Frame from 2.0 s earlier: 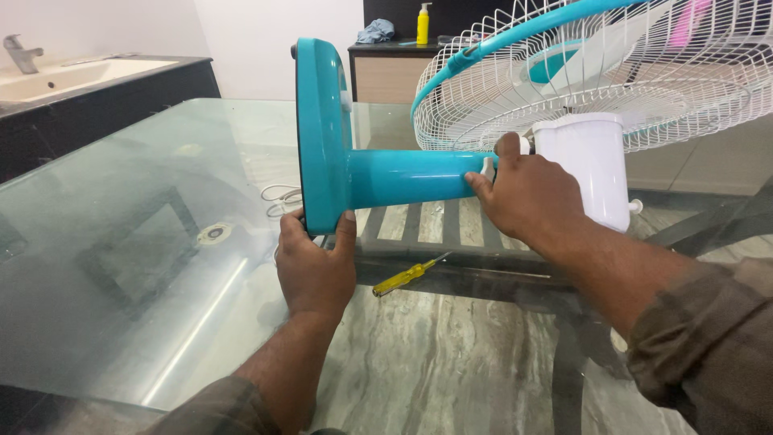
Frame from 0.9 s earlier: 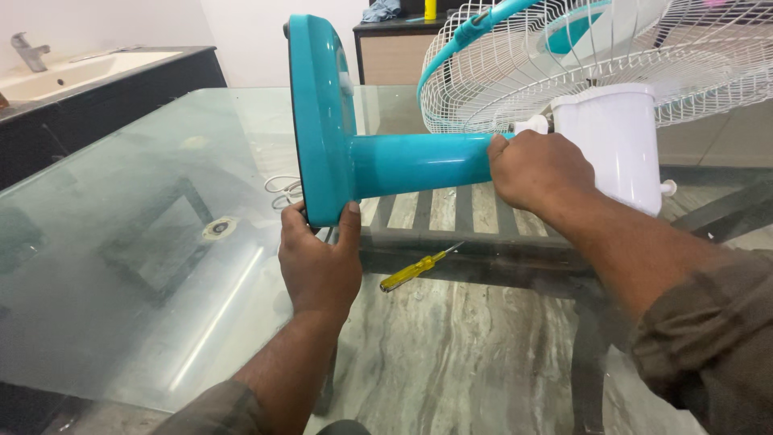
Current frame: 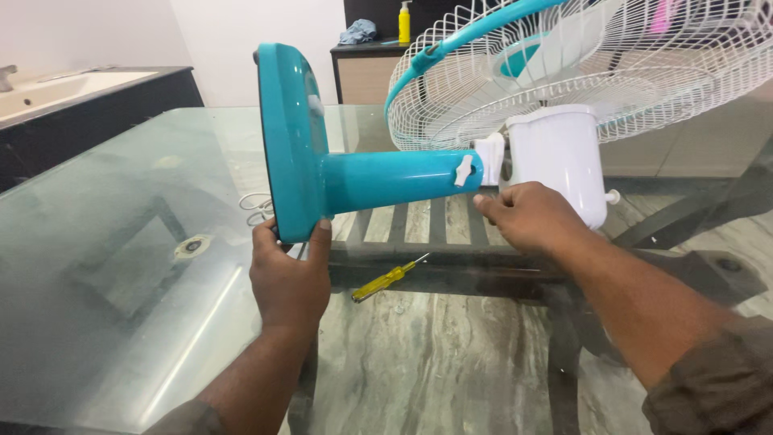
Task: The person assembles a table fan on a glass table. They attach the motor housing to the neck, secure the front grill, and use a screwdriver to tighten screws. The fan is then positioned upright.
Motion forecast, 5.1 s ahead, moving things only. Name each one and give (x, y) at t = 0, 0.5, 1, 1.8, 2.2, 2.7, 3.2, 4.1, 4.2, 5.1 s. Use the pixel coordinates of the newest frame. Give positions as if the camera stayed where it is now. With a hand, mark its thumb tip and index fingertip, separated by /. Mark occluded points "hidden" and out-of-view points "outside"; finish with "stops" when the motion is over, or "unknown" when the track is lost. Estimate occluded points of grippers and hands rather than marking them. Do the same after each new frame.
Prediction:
teal and white table fan: (519, 126) (526, 129) (520, 130) (527, 32) outside outside outside (482, 33) (485, 32) outside
left hand: (325, 224)/(287, 222) (322, 176)/(267, 170) (330, 164)/(313, 169) outside outside/(324, 52) (332, 58)/(316, 83) (348, 66)/(338, 78) (434, 216)/(405, 237) (452, 229)/(435, 232) (393, 29)/(390, 21)
right hand: (475, 201)/(497, 224) (570, 179)/(589, 193) (634, 163)/(615, 192) outside/(699, 99) outside outside outside unknown

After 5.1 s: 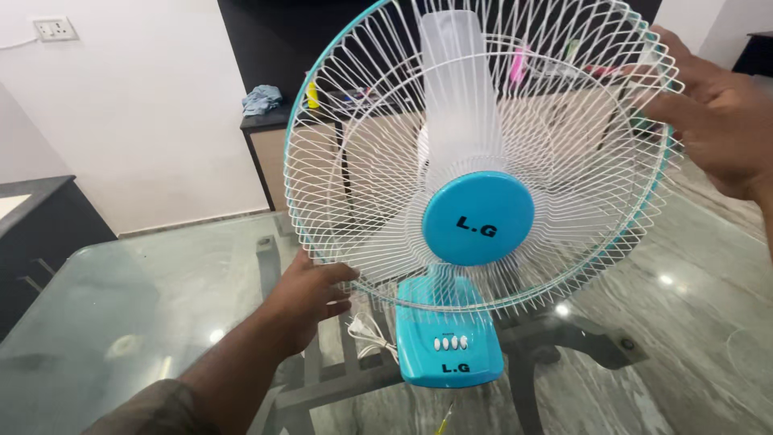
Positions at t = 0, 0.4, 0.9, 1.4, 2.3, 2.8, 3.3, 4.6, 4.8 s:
teal and white table fan: (465, 217) (449, 239) (444, 246) stops
yellow screwdriver: (444, 423) (444, 423) (444, 423) (444, 423) (444, 423) (444, 423) (444, 423) outside (555, 412)
left hand: (353, 275)/(340, 245) (353, 274)/(338, 230) (345, 279)/(341, 242) (278, 353)/(278, 328) outside/(320, 401) outside/(320, 378) outside/(362, 423) (209, 381)/(219, 344) (235, 338)/(244, 303)
right hand: (642, 103)/(637, 43) (695, 140)/(722, 60) (666, 284)/(600, 294) (500, 353)/(491, 373) (497, 434)/outside (510, 377)/(508, 381) (495, 363)/(500, 373) outside (571, 427)/(586, 397)

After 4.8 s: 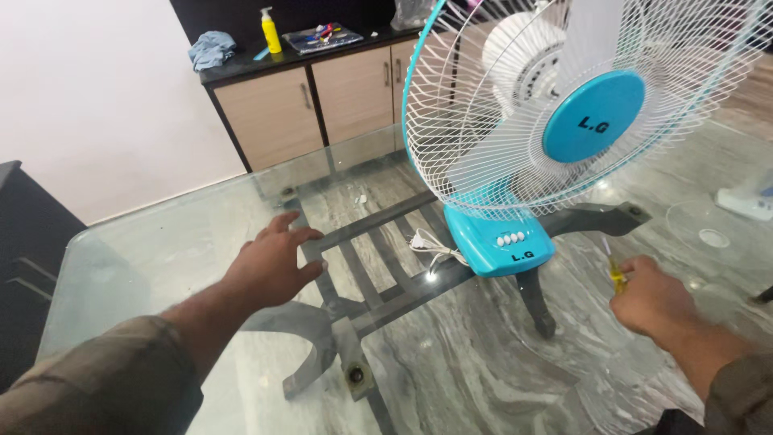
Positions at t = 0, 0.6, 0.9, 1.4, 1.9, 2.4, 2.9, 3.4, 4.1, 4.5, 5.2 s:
teal and white table fan: (550, 135) (550, 135) (580, 91) (560, 109) (556, 125) (546, 132) (490, 147) (476, 154) (475, 157) (485, 147) (442, 152)
yellow screwdriver: (617, 278) outside outside outside outside outside (732, 165) (742, 156) (719, 163) (739, 153) (714, 140)
left hand: (321, 269)/(316, 237) (389, 124)/(378, 78) (425, 42)/outside outside outside (515, 8)/outside (459, 118)/(362, 134) (471, 137)/(368, 152) (470, 194)/(378, 164) (492, 188)/(405, 164) (461, 169)/(426, 201)
right hand: (620, 294)/(627, 268) outside outside outside outside (700, 21)/(714, 49) (654, 128)/(623, 167) (667, 117)/(604, 165) (658, 122)/(603, 172) (671, 120)/(616, 169) (626, 116)/(598, 163)

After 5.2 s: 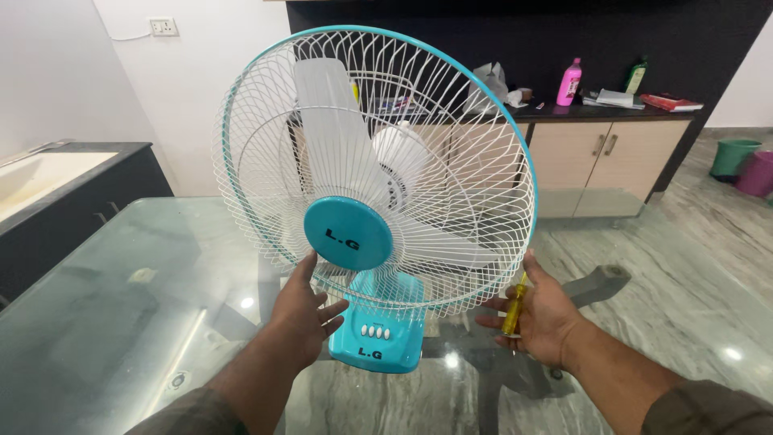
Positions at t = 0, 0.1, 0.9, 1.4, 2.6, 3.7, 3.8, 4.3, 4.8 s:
teal and white table fan: (372, 232) (368, 230) (370, 232) (345, 237) (308, 260) (278, 283) (274, 287) (274, 283) (264, 292)
yellow screwdriver: (515, 308) (509, 305) (504, 296) (482, 259) (438, 265) (353, 326) (357, 318) (373, 207) (376, 240)
left hand: (313, 254)/(306, 272) (309, 254)/(304, 274) (298, 254)/(304, 278) (259, 216)/(259, 240) (302, 243)/(234, 254) (278, 291)/(74, 258) (268, 303)/(61, 272) (345, 378)/(105, 302) (284, 414)/(32, 314)
right hand: (532, 251)/(496, 291) (524, 248)/(484, 286) (504, 242)/(476, 274) (473, 209)/(450, 256) (424, 215)/(400, 260) (327, 293)/(304, 317) (322, 295)/(308, 309) (353, 175)/(341, 196) (354, 185)/(343, 221)

